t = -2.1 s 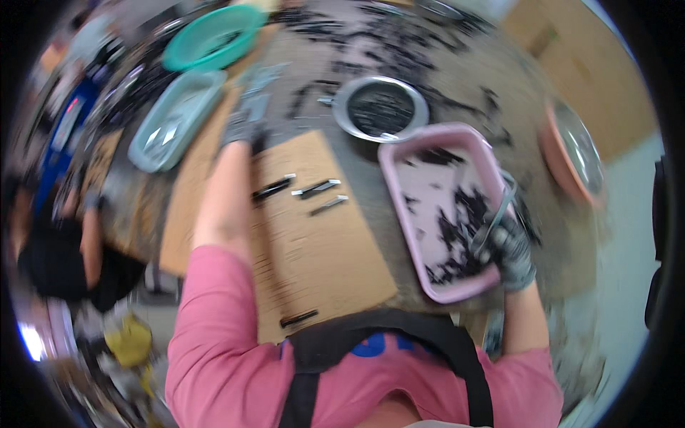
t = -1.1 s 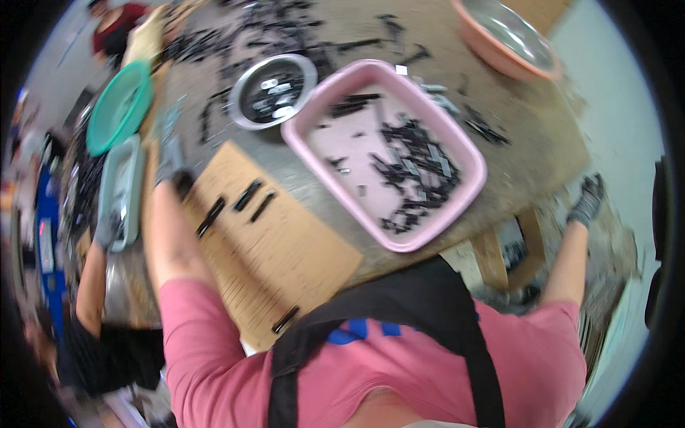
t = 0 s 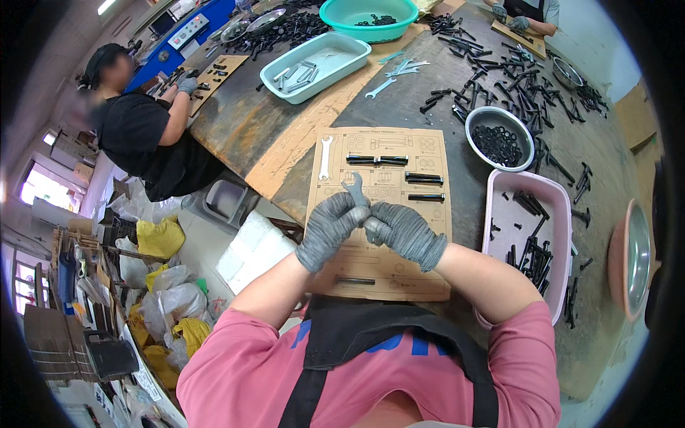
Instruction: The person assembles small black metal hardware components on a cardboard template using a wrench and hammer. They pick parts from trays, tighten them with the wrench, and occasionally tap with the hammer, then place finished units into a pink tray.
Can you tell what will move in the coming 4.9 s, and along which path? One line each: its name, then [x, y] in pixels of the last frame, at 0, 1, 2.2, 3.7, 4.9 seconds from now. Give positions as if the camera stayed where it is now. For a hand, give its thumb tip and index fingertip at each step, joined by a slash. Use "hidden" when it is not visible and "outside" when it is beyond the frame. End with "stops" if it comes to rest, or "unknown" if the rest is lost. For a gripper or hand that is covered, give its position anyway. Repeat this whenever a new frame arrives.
silver open-end wrench: [359, 199] [328, 153] stops
left hand: [361, 209]/[362, 201] [334, 162]/[321, 158] [462, 199]/[473, 177] [345, 177]/[337, 173] [353, 190]/[352, 174]
right hand: [368, 223]/[368, 222] [455, 234]/[448, 226] [514, 230]/[514, 220] [431, 192]/[427, 186] [368, 178]/[371, 176]

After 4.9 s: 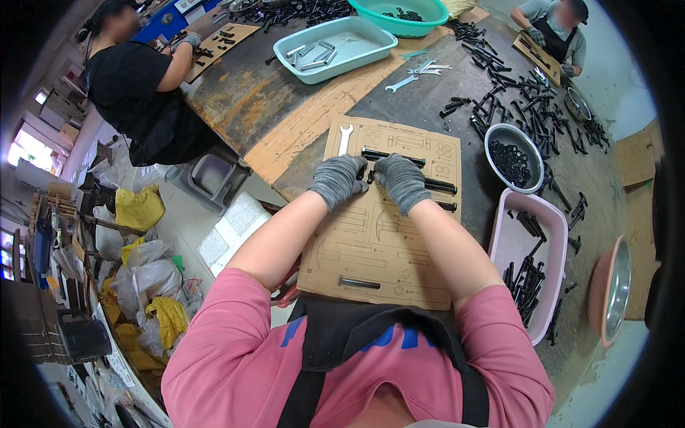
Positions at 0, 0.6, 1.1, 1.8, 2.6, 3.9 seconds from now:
left hand: [361, 185]/[361, 168] [361, 179]/[362, 165] [365, 173]/[359, 160] [345, 148]/[330, 137] [503, 234]/[506, 229] [393, 176]/[394, 168]
right hand: [377, 174]/[379, 172] [378, 167]/[380, 166] [377, 166]/[378, 162] [531, 229]/[532, 221] [504, 213]/[501, 208] [472, 313]/[476, 308]

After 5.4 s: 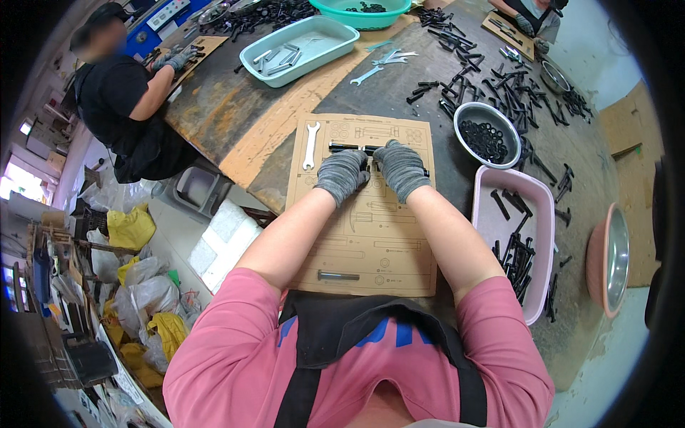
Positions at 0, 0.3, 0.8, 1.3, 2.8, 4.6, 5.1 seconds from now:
left hand: [365, 176]/[361, 167] [366, 173]/[362, 163] [366, 174]/[363, 164] [369, 184]/[363, 168] [306, 206]/[299, 196] [354, 195]/[353, 189] [440, 181]/[439, 167]
right hand: [383, 161]/[381, 159] [384, 162]/[383, 159] [381, 163]/[378, 159] [490, 189]/[489, 175] [391, 205]/[392, 200] [526, 153]/[526, 146] [478, 200]/[481, 168]

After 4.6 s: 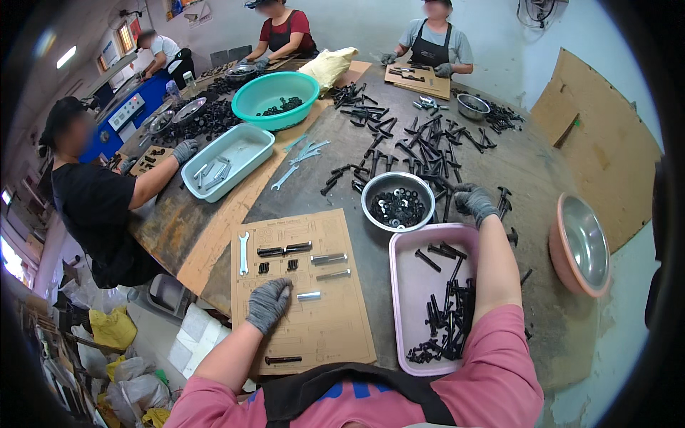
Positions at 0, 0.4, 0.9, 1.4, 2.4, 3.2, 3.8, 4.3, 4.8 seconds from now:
black T-head bolt: hidden [346, 229] [318, 285] [320, 300] [311, 305] stops
black T-head bolt: hidden [382, 255] [379, 245] [372, 257] [255, 312] [276, 337] [272, 342] stops
left hand: [288, 289]/[288, 284] [337, 267]/[342, 253] [314, 293]/[312, 279] [317, 305]/[315, 293] [260, 313]/[264, 305] [271, 342]/[273, 332] [248, 326]/[243, 313] [240, 325]/[237, 314] [242, 322]/[238, 312]
right hand: [452, 197]/[451, 190] [383, 270]/[378, 242] [373, 282]/[372, 256] [372, 295]/[368, 272] [379, 314]/[376, 303] [345, 367]/[339, 359] [401, 216]/[401, 205] [399, 215]/[399, 204] [404, 209]/[403, 207]

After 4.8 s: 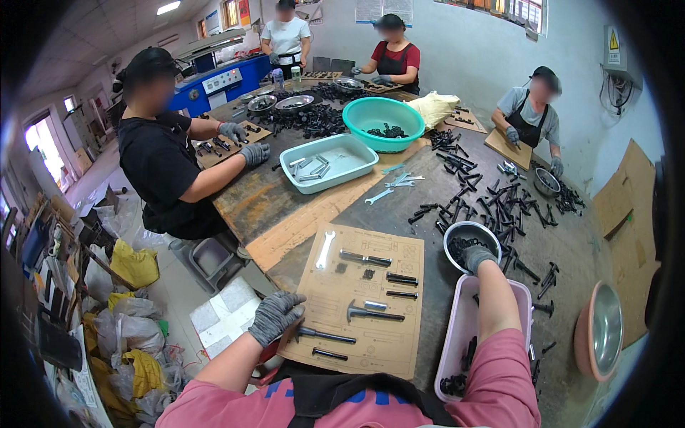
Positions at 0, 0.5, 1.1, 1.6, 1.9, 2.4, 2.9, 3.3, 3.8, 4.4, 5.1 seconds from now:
bunch of black washers: hidden hidden [360, 223] [357, 223] [355, 239] [356, 243] [353, 240] stops
left hand: [302, 308]/[301, 299] [332, 283]/[333, 271] [359, 225]/[360, 216] [359, 224]/[355, 225] [354, 238]/[348, 235] [346, 231]/[344, 228] [347, 234]/[345, 234] [347, 236]/[343, 234] [347, 231]/[342, 231] [329, 217]/[328, 215] [329, 237]/[334, 231]
right hand: [469, 258]/[467, 256] [456, 233]/[456, 229] [363, 220]/[361, 217] [366, 227]/[369, 228] [360, 251]/[363, 246] [365, 239]/[365, 233] [360, 243]/[363, 239] [362, 242]/[364, 240] [409, 239]/[412, 236] unknown

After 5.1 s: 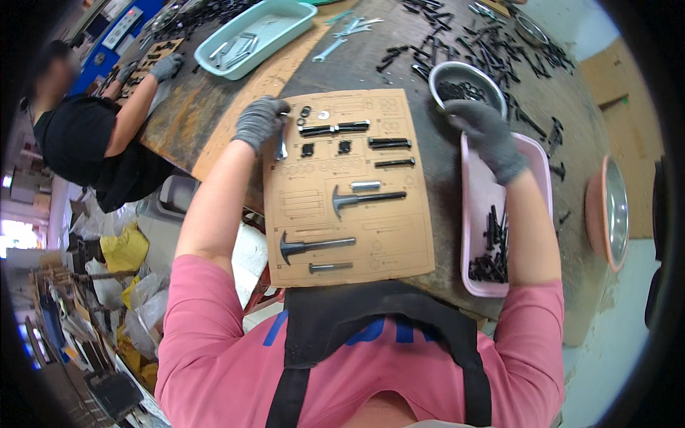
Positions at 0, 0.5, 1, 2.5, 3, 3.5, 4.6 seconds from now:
printed cardboard template: [346, 188] [346, 188] [346, 188] [337, 190] [259, 175] [197, 157] [211, 157]
silver open-end wrench: [281, 141] [281, 141] hidden [276, 134] [218, 117] [185, 109] hidden
bunch of short black screws: [307, 150] [307, 150] [307, 150] [302, 153] [229, 135] [184, 126] [207, 120]
bunch of short black screws: [345, 147] [345, 147] [345, 147] [339, 150] [258, 135] [203, 128] [221, 130]
silver metal sleeve: [365, 186] [365, 186] [365, 186] [359, 190] [264, 171] [198, 160] [206, 168]
black T-head bolt: [367, 199] [367, 199] [367, 199] [359, 202] [260, 187] [190, 171] [201, 177]
black T-head bolt: [316, 245] [316, 245] [316, 245] [305, 248] [210, 217] [153, 191] [168, 191]
bunch of black washers: [309, 114] hidden hidden [299, 119] [238, 104] [196, 97] [234, 89]
left hand: [282, 117]/[286, 107] [298, 121]/[300, 118] [303, 117]/[302, 113] [269, 268]/[276, 263] [204, 242]/[211, 229] [188, 228]/[191, 215] [329, 220]/[315, 188]
right hand: [459, 124]/[451, 113] [326, 118]/[313, 113] [315, 115]/[317, 111] [429, 177]/[420, 164] [329, 172]/[324, 158] [237, 174]/[238, 158] [589, 195]/[586, 183]

